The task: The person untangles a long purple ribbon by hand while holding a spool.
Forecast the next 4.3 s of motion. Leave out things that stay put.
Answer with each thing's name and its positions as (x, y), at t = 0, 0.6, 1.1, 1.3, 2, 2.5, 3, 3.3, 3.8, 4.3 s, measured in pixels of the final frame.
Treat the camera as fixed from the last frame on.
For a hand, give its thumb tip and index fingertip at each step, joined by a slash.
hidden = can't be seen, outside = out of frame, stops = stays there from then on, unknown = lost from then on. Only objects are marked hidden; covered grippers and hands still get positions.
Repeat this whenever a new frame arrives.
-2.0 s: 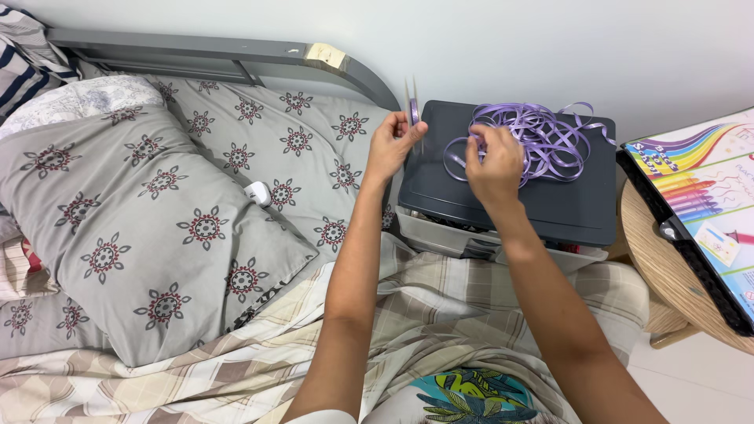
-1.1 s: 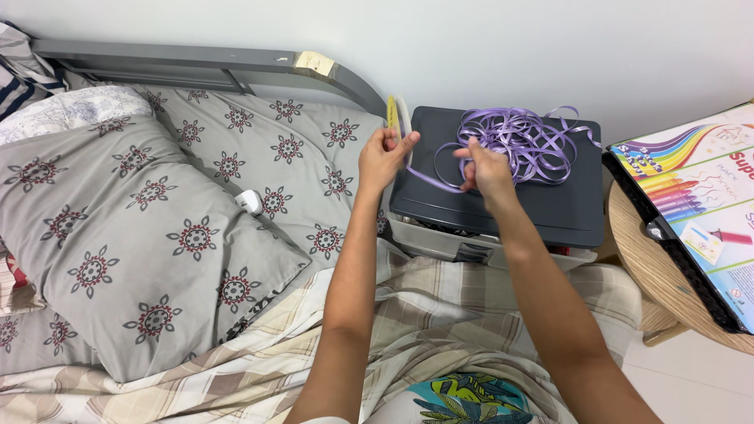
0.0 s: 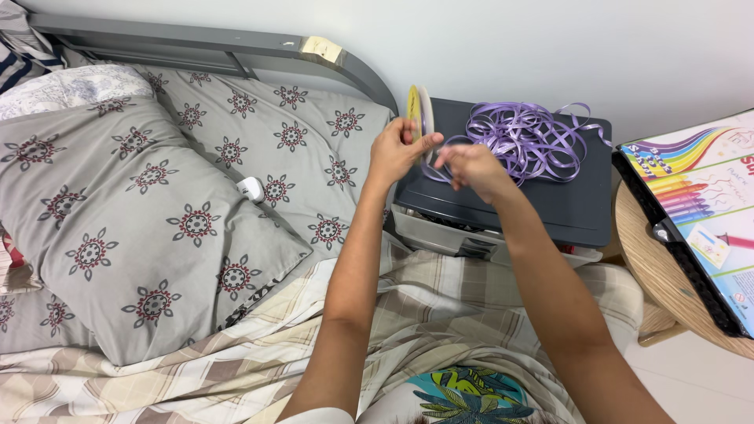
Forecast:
yellow ribbon spool: (421, 121) (396, 119) (402, 111) (437, 123) (443, 149) (448, 159) (456, 148) (451, 150) (451, 152) (449, 158)
left hand: (438, 139)/(416, 137) (412, 110)/(395, 134) (420, 124)/(402, 122) (446, 161)/(430, 131) (445, 185)/(436, 156) (443, 182)/(438, 162) (454, 167)/(446, 161) (469, 153)/(441, 162) (470, 155)/(435, 170) (439, 200)/(440, 165)
right hand: (447, 154)/(441, 166) (483, 140)/(482, 126) (493, 127)/(500, 126) (456, 127)/(429, 151) (461, 109)/(448, 104) (462, 130)/(447, 127) (481, 139)/(473, 156) (464, 151)/(452, 152) (459, 149)/(454, 147) (475, 113)/(441, 126)

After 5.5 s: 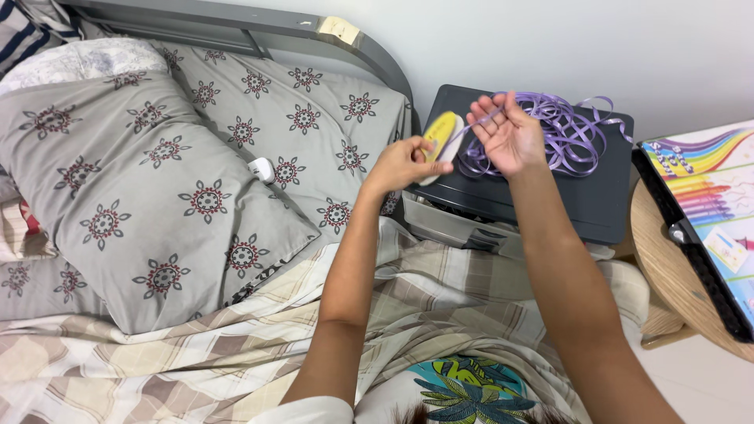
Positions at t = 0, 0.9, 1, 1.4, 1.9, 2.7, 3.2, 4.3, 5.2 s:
yellow ribbon spool: (439, 146) (453, 130) (464, 146) (440, 133) (449, 154) (448, 135) (434, 111) (466, 154) (446, 129)
long purple ribbon: (548, 135) (540, 137) (542, 135) (545, 134) (529, 138) (548, 132) (535, 135) (549, 138) (529, 135)
left hand: (445, 170)/(428, 158) (455, 171)/(452, 131) (456, 194)/(461, 153) (459, 159)/(433, 142) (453, 182)/(435, 166) (453, 184)/(443, 135) (440, 124)/(436, 120) (458, 187)/(458, 161) (450, 145)/(444, 136)
right hand: (514, 94)/(498, 101) (476, 133)/(444, 177) (480, 121)/(439, 150) (513, 127)/(503, 136) (542, 113)/(533, 121) (495, 105)/(467, 122) (474, 155)/(465, 170) (484, 104)/(468, 116) (485, 155)/(495, 179)

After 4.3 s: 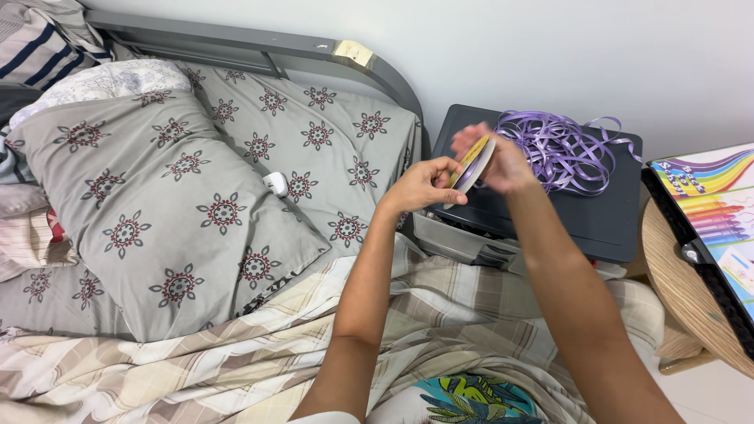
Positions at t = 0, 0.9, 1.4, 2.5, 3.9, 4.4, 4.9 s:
yellow ribbon spool: (471, 168) (451, 144) (466, 180) (476, 135) (455, 144) (448, 126) (439, 140)
long purple ribbon: (554, 153) (534, 150) (556, 152) (543, 145) (547, 156) (540, 151) (540, 155)
left hand: (464, 201)/(463, 176) (456, 160)/(450, 151) (463, 206)/(458, 187) (474, 178)/(469, 139) (458, 173)/(455, 151) (456, 130)/(444, 133) (458, 153)/(429, 149)
right hand: (489, 120)/(473, 131) (490, 170)/(500, 193) (510, 122)/(491, 128) (496, 153)/(447, 167) (470, 132)/(460, 130) (479, 201)/(469, 214) (604, 116)/(604, 90)

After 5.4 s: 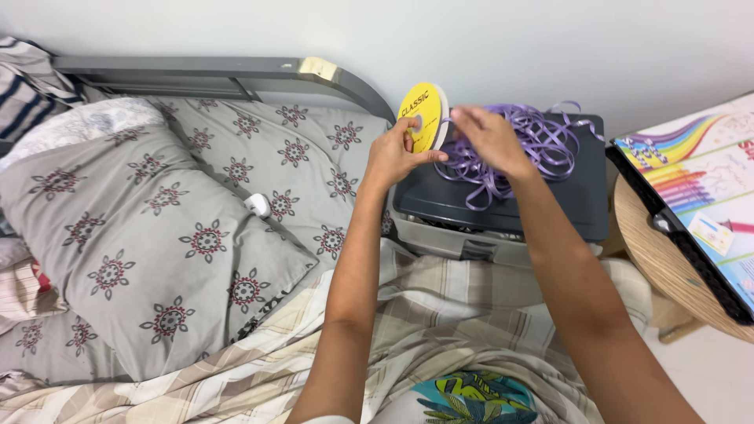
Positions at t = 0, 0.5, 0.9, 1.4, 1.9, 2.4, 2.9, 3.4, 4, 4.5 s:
yellow ribbon spool: (422, 120) (425, 118) (452, 158) (431, 133) (409, 134) (406, 154) (421, 128) (406, 122) (434, 133) (441, 153)
long purple ribbon: (521, 145) (519, 145) (521, 146) (513, 146) (518, 147) (501, 150) (520, 149) stops
left hand: (443, 161)/(415, 128) (429, 135)/(426, 124) (444, 190)/(444, 165) (443, 147)/(429, 140) (422, 129)/(410, 142) (423, 163)/(396, 163) (433, 171)/(415, 135) (392, 129)/(405, 128) (434, 148)/(426, 142) (442, 131)/(424, 160)
right hand: (458, 112)/(460, 101) (468, 163)/(470, 133) (471, 117)/(427, 140) (448, 172)/(455, 192) (484, 154)/(474, 172) (552, 98)/(542, 112) (452, 113)/(466, 94) (442, 193)/(444, 205) (429, 155)/(437, 137) (463, 138)/(450, 153)

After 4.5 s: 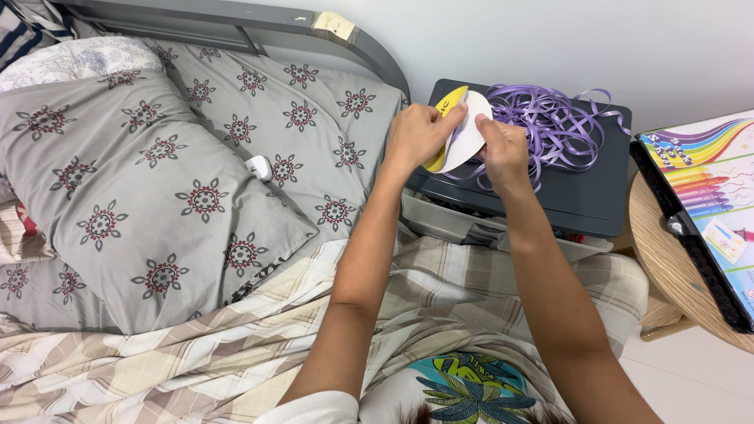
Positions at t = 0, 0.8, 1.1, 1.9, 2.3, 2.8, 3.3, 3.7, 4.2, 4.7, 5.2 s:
yellow ribbon spool: (457, 131) (469, 112) (471, 119) (444, 95) (460, 132) (441, 106) (429, 107) (440, 125) (461, 132) (461, 149) (468, 81)
long purple ribbon: (543, 130) (549, 130) (545, 132) (542, 130) (549, 129) (530, 130) (536, 129) (522, 135) (547, 126) (531, 131) (531, 133)
left hand: (463, 107)/(438, 137) (471, 107)/(461, 124) (471, 119)/(463, 130) (453, 117)/(437, 104) (455, 155)/(452, 142) (435, 105)/(437, 117) (437, 99)/(429, 116) (447, 141)/(423, 135) (449, 176)/(453, 142) (447, 182)/(451, 156) (472, 110)/(465, 89)
right hand: (482, 116)/(466, 131) (514, 91)/(469, 107) (490, 92)/(461, 115) (470, 123)/(454, 155) (500, 89)/(479, 91) (469, 168)/(460, 164) (489, 145)/(488, 169) (561, 106)/(562, 113) (488, 69)/(452, 98) (484, 105)/(492, 118) (505, 116)/(507, 121)

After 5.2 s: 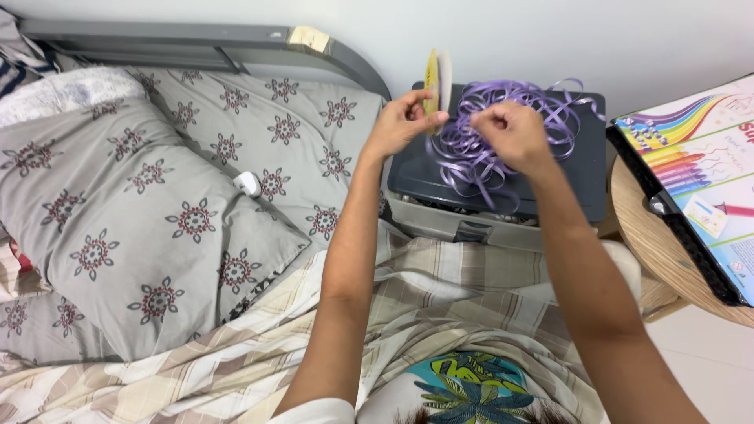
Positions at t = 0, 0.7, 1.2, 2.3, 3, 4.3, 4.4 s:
yellow ribbon spool: (437, 90) (469, 99) (455, 118) (468, 119) (454, 98) (451, 62) (456, 59)
left hand: (443, 117)/(436, 97) (478, 109)/(465, 110) (469, 125)/(443, 131) (453, 156)/(457, 127) (465, 103)/(455, 109) (456, 67)/(454, 71) (458, 70)/(457, 69)
right hand: (474, 119)/(478, 124) (554, 68)/(538, 75) (555, 62)/(526, 61) (490, 65)/(470, 74) (487, 122)/(484, 127) (485, 127)/(484, 136) (497, 130)/(493, 125)

